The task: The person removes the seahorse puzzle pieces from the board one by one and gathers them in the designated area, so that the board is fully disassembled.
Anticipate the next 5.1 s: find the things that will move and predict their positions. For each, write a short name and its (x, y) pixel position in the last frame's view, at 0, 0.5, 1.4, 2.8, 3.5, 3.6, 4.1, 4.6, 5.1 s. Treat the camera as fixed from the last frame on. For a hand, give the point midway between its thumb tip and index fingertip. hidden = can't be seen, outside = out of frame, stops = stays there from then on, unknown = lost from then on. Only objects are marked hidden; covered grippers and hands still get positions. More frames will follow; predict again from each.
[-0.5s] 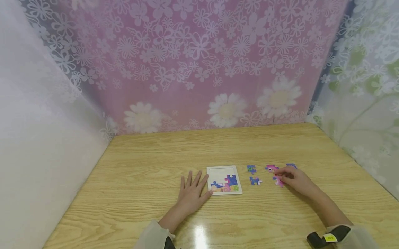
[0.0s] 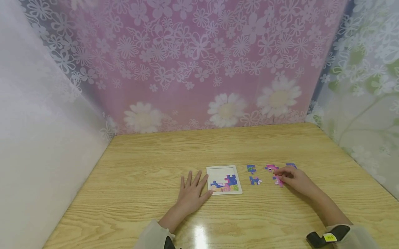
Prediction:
right hand: (281, 174) (280, 174) (271, 169) (235, 173) stops

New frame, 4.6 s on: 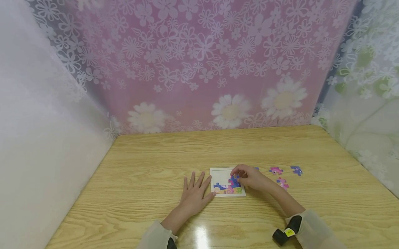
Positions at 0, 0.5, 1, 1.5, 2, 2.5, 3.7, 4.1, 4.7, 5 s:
blue puzzle piece with pink tab: (234, 181) (235, 181) (238, 178) (252, 176) (265, 176) (280, 177) (298, 178) (302, 181) (304, 183) (304, 183)
right hand: (238, 178) (238, 177) (242, 174) (255, 171) (267, 170) (282, 170) (301, 172) (305, 174) stops

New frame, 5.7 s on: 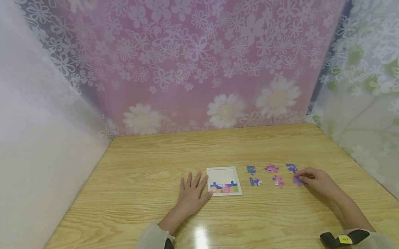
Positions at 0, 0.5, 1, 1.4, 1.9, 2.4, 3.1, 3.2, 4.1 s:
right hand: (300, 175) (300, 176) (301, 176) (301, 175) (300, 170) (280, 170) (247, 169) (242, 169) (219, 177)

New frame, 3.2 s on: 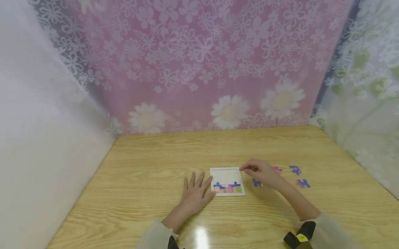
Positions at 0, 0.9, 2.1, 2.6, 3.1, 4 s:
right hand: (246, 170) (222, 177) (222, 184) (223, 183) (222, 181) (227, 177)

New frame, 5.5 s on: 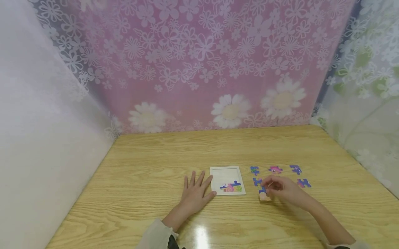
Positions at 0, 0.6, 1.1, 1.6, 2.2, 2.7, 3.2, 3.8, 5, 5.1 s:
right hand: (267, 188) (267, 192) (267, 193) (267, 193) (266, 193) (266, 194) (266, 193) (267, 192) (239, 181) (236, 182)

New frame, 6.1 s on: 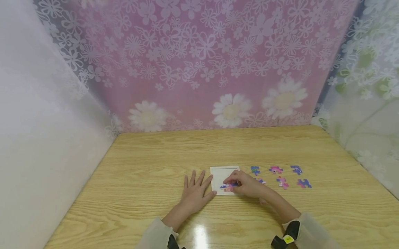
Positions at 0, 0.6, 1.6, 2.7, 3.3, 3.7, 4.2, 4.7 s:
pink, white and blue edge puzzle piece: (228, 187) (228, 187) (229, 187) (240, 184) (261, 182) (269, 185) (282, 191) (289, 196)
right hand: (231, 186) (231, 185) (231, 184) (242, 178) (263, 178) (273, 180) (284, 186) (291, 189)

